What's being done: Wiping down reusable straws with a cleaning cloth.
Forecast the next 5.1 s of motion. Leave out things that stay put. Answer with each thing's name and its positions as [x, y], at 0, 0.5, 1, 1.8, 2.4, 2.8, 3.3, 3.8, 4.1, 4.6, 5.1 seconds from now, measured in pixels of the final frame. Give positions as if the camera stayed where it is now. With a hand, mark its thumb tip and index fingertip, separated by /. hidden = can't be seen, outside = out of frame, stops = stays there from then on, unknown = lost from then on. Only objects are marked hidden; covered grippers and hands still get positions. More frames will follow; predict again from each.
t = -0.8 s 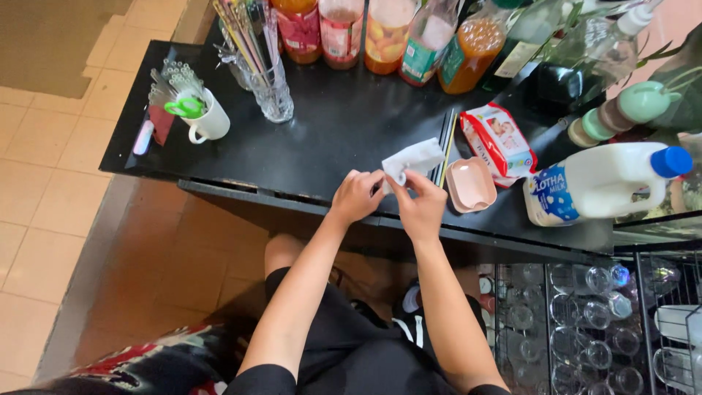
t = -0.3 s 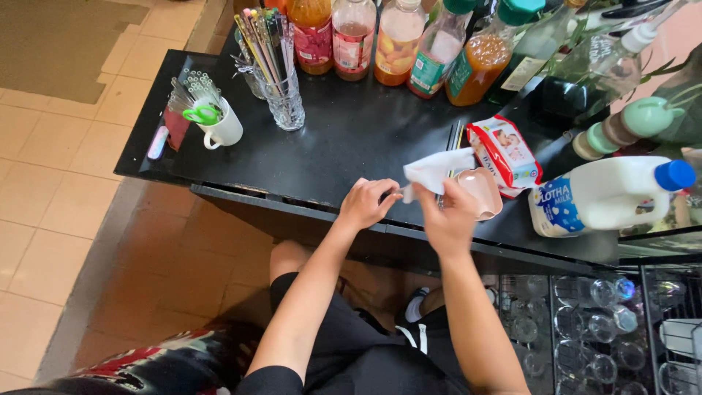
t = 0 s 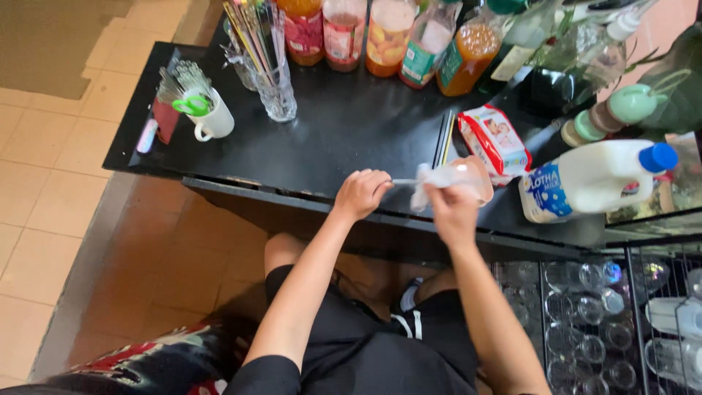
white cleaning wipe: [441, 182] [452, 249] [405, 265] [402, 265] [396, 253] [398, 273] [441, 265] [410, 270] [403, 271] [396, 266] [407, 266]
gray-blue straw: [415, 182] [417, 152] [436, 173] stops
pink straw: hidden hidden hidden [245, 35] [410, 253] [396, 274] [421, 276] [399, 280] [398, 278] hidden hidden
left hand: [390, 183]/[387, 182] [406, 181]/[390, 193] [311, 92]/[309, 88] [254, 32]/[250, 34] [355, 269]/[360, 273] [365, 279]/[370, 278] [396, 289]/[401, 280] [389, 284]/[386, 279] [383, 280]/[385, 273] [383, 279]/[386, 274] [385, 281]/[377, 282]
right hand: [427, 188]/[428, 183] [451, 256]/[447, 254] [408, 268]/[399, 263] [403, 273]/[393, 266] [409, 255]/[399, 243] [404, 275]/[399, 264] [437, 270]/[435, 262] [401, 282]/[400, 273] [403, 283]/[403, 274] [390, 283]/[387, 274] [395, 280]/[391, 268]

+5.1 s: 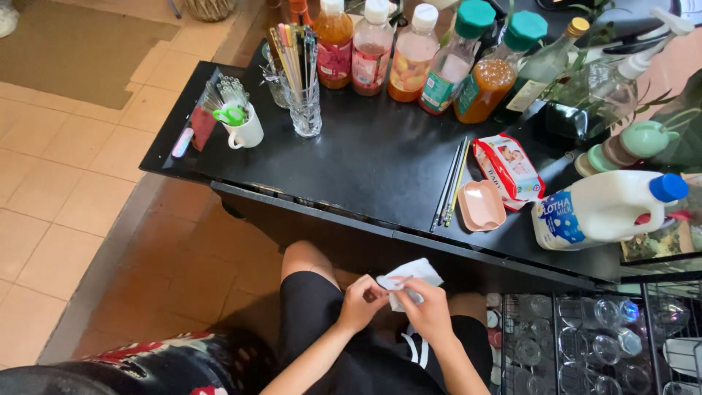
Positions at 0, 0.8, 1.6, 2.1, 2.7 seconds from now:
white cleaning wipe: [410, 279] [407, 276] [445, 278] [406, 282] [402, 285]
pink straw: hidden [431, 270] [407, 287] [429, 273] [416, 287]
left hand: [388, 297]/[379, 297] [379, 287]/[385, 280] [368, 301]/[369, 293] [374, 302]/[381, 294] [382, 310]/[382, 303]
right hand: [397, 292]/[395, 280] [403, 283]/[402, 272] [450, 277]/[447, 271] [407, 289]/[402, 280] [397, 299]/[395, 289]

